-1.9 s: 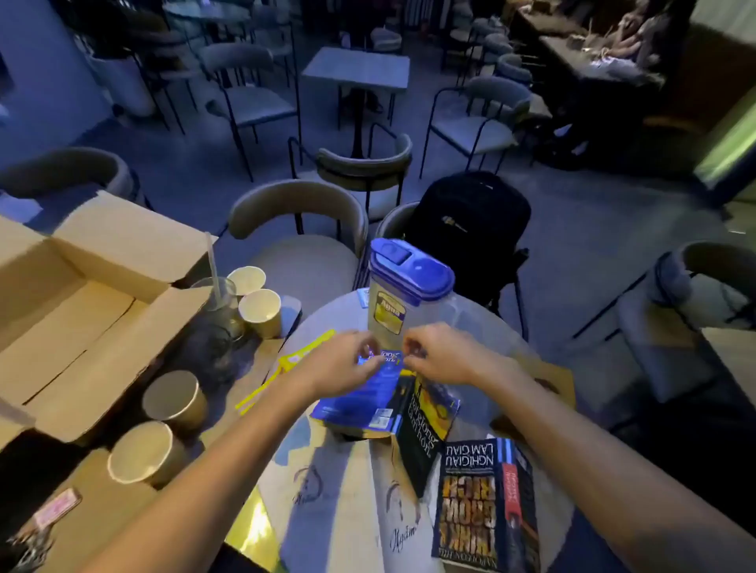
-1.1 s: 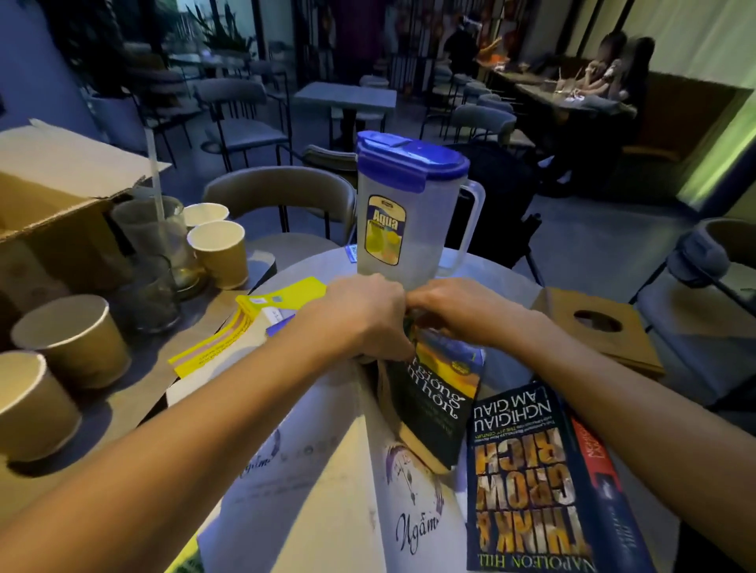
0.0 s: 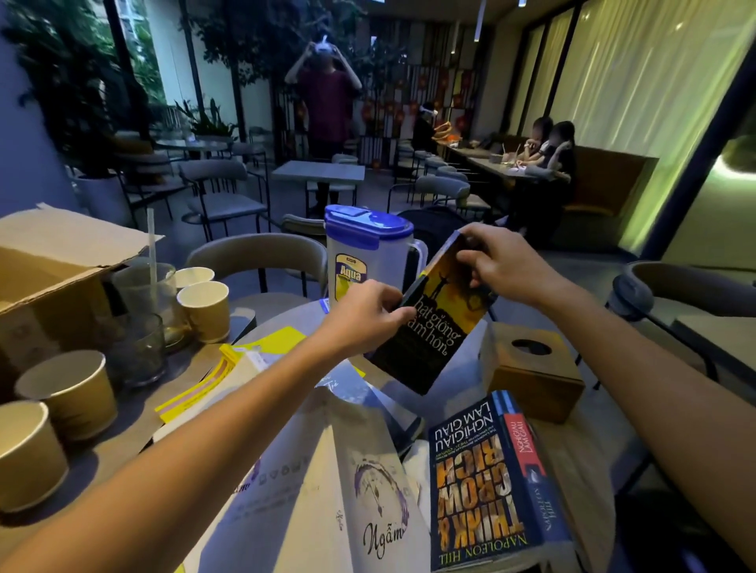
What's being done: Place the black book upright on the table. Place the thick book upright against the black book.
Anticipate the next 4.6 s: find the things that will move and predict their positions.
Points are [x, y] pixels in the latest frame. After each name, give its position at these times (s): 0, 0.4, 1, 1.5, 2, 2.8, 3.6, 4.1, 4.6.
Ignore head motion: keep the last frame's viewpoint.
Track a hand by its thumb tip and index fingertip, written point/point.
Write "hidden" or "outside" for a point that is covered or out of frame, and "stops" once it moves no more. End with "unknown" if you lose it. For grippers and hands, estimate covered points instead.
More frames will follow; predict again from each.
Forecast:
black book with yellow cover art: [432, 317] [426, 329] [417, 321] [421, 322] [426, 320] [432, 281] stops
thick dark Think & Grow Rich book: [490, 484] [490, 484] [490, 484] [490, 484] [490, 484] [490, 484] [489, 413] [493, 430] [483, 421]
left hand: [414, 308]/[410, 316] [420, 288]/[413, 285] [428, 292]/[418, 283] [429, 299]/[409, 291] [432, 295]/[413, 304] [550, 455]/[497, 445] [473, 416]/[472, 389] [462, 409]/[477, 391] [460, 360]/[484, 358]
right hand: [465, 251]/[453, 243] [430, 273]/[408, 263] [440, 270]/[428, 254] [435, 276]/[423, 234] [454, 280]/[440, 236] [523, 431]/[482, 415] [537, 386]/[519, 366] [523, 425]/[514, 404] [488, 392]/[482, 376]

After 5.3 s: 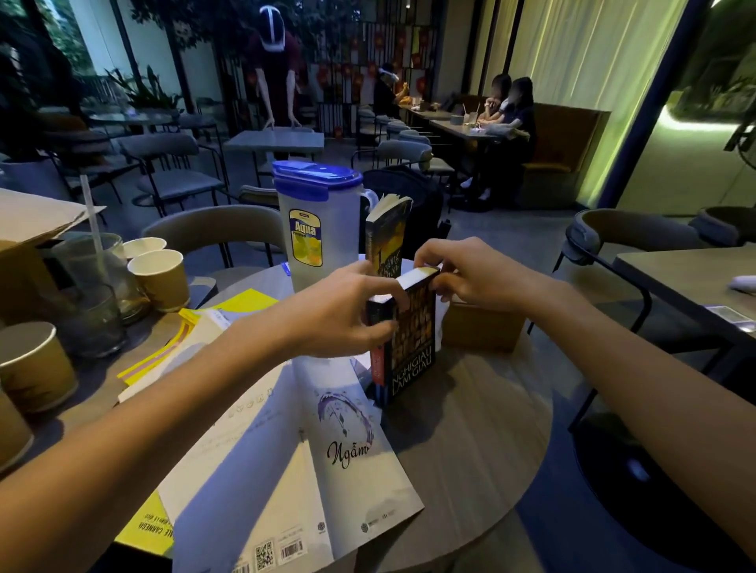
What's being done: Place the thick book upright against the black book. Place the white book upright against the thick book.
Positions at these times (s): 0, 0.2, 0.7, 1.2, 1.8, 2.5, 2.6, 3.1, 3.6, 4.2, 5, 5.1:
thick dark Think & Grow Rich book: [405, 338] [403, 335] [399, 331] [407, 291] [400, 288] [393, 285] [392, 285] [392, 282] [374, 271] stops
white Ngẫm book with clock drawing: [301, 461] [301, 461] [301, 461] [301, 461] [301, 461] [301, 461] [301, 461] [301, 461] [301, 461] [305, 442] [374, 358] [381, 356]
left hand: [393, 320]/[406, 304] [388, 316]/[402, 300] [381, 312]/[389, 298] [400, 279]/[410, 258] [400, 265]/[407, 231] [388, 257]/[400, 214] [388, 257]/[400, 210] [382, 254]/[373, 241] [314, 282]/[302, 289] [257, 358]/[269, 344] [359, 282]/[372, 265] [370, 297]/[386, 274]
right hand: [436, 279]/[419, 270] [435, 275]/[407, 257] [428, 291]/[415, 282] [427, 251]/[412, 223] [415, 254]/[408, 218] [406, 251]/[398, 217] [404, 250]/[395, 215] [407, 244]/[398, 218] [336, 290]/[326, 287] [295, 350]/[277, 348] [394, 261]/[374, 259] [405, 267]/[384, 264]

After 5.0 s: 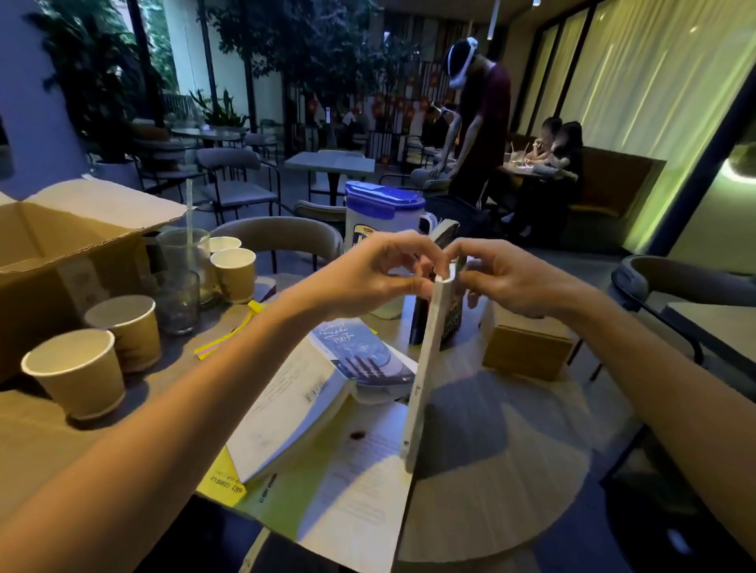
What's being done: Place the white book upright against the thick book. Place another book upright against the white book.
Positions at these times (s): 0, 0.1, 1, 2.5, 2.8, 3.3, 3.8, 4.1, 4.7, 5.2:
white Ngẫm book with clock drawing: [430, 360] [437, 360] [459, 286] [429, 280] stops
blue and white paperback: [325, 378] [325, 378] [325, 378] [325, 378] [292, 378] [288, 371] [323, 310] [316, 328] [398, 306] [464, 300]
left hand: [428, 289]/[441, 276] [435, 304]/[451, 286] [453, 303]/[451, 291] [309, 299]/[284, 299] [299, 307]/[277, 319] [310, 290]/[286, 278] [345, 248]/[334, 222] [340, 281]/[337, 245] [406, 263]/[427, 228] [468, 280]/[482, 240]
right hand: [456, 276]/[438, 273] [464, 284]/[445, 279] [476, 240]/[463, 238] [328, 323]/[326, 316] [299, 347]/[332, 351] [293, 329]/[314, 336] [365, 241]/[349, 211] [371, 265]/[334, 245] [449, 237]/[420, 219] [496, 245]/[475, 237]

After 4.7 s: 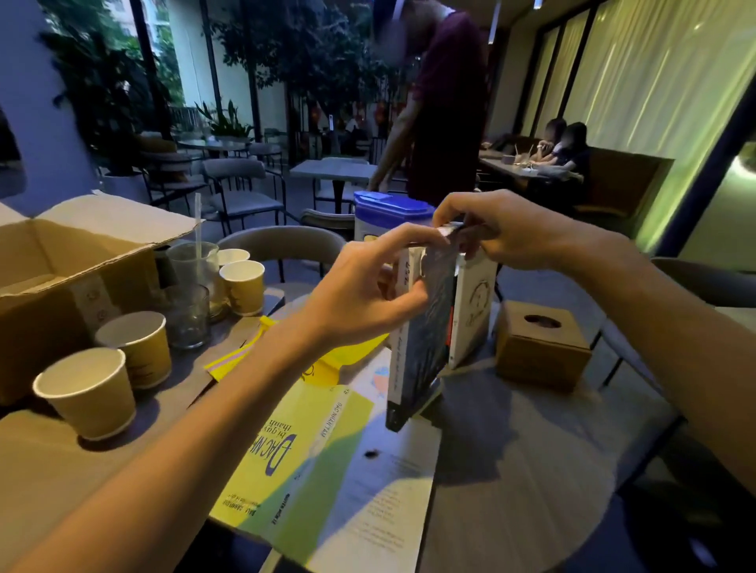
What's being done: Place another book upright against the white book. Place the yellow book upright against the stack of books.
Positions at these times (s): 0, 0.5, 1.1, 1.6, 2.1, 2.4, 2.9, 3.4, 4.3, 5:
blue and white paperback: [421, 328] [481, 317] [486, 295] [481, 289] [482, 288] [474, 298] stops
yellow Óc Sáng Suốt book: [313, 360] [313, 360] [313, 360] [313, 360] [313, 360] [313, 360] [313, 360] [304, 345] [397, 321] [488, 305]
left hand: [422, 278]/[443, 242] [484, 292]/[498, 251] [485, 284]/[483, 240] [468, 285]/[465, 234] [468, 280]/[464, 235] [443, 260]/[432, 242] [305, 338]/[323, 323] [296, 348]/[307, 335] [374, 308]/[379, 298] [481, 312]/[476, 306]
right hand: [463, 249]/[434, 231] [510, 254]/[489, 246] [515, 250]/[491, 241] [493, 255]/[478, 226] [497, 252]/[481, 226] [456, 224]/[447, 216] [316, 327]/[327, 330] [316, 347]/[329, 347] [425, 282]/[413, 269] [511, 260]/[487, 250]

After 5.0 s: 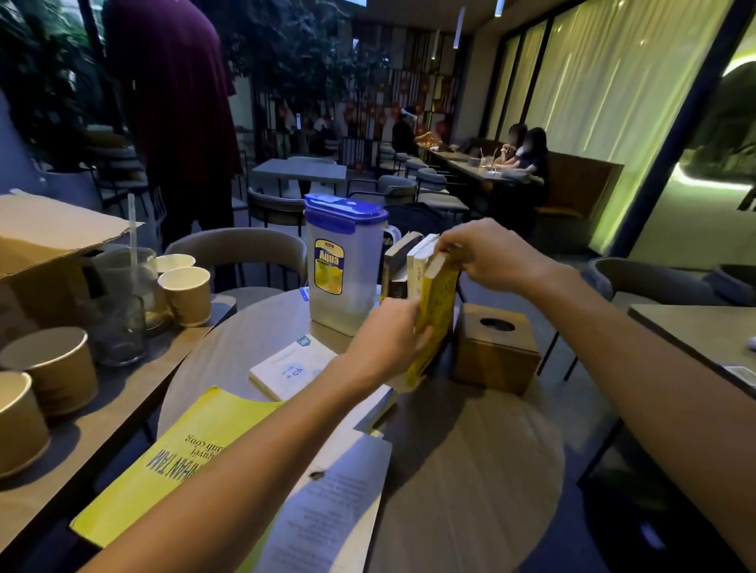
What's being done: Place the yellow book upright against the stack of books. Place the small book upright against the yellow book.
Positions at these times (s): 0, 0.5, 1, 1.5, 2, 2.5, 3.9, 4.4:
small white book with colorful illustration: [313, 376] [313, 376] [313, 376] [313, 376] [313, 376] [304, 387] [406, 315] [453, 278]
left hand: [432, 320]/[427, 313] [444, 336]/[434, 322] [443, 319]/[422, 322] [397, 307]/[378, 329] [298, 354]/[281, 340] [299, 384]/[268, 373] [395, 268]/[385, 260] [451, 238]/[437, 233]
right hand: [462, 265]/[437, 256] [458, 273]/[444, 261] [456, 272]/[443, 251] [426, 237]/[412, 233] [323, 362]/[332, 351] [311, 374]/[338, 360] [433, 249]/[419, 237] [485, 219]/[465, 204]

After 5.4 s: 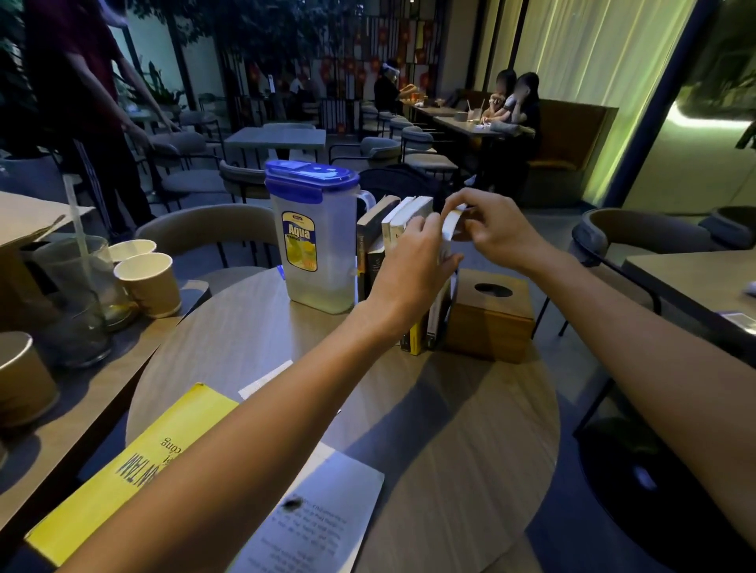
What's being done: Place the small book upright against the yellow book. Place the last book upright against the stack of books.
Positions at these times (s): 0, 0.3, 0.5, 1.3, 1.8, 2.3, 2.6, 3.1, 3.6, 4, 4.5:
small white book with colorful illustration: [444, 284] [439, 286] [435, 285] [405, 303] stops
yellow and white Đắc Nhân Tâm book: [254, 502] [254, 502] [254, 502] [254, 502] [240, 509] [222, 498] [235, 374] [371, 363] [414, 299] [446, 250] [458, 274]
left hand: [461, 251]/[445, 228] [446, 255]/[439, 219] [434, 254]/[430, 207] [288, 323]/[273, 327] [276, 477]/[230, 450] [231, 425]/[223, 424] [210, 322]/[227, 321] [333, 344]/[339, 328] [385, 301]/[386, 269] [442, 267]/[441, 225] [467, 287]/[459, 262]
right hand: [469, 223]/[449, 214] [461, 229]/[442, 217] [449, 239]/[430, 208] [318, 303]/[298, 299] [276, 448]/[242, 431] [243, 399]/[231, 383] [264, 300]/[255, 278] [369, 318]/[353, 295] [442, 234]/[409, 217] [487, 186]/[449, 175] [489, 225]/[456, 218]

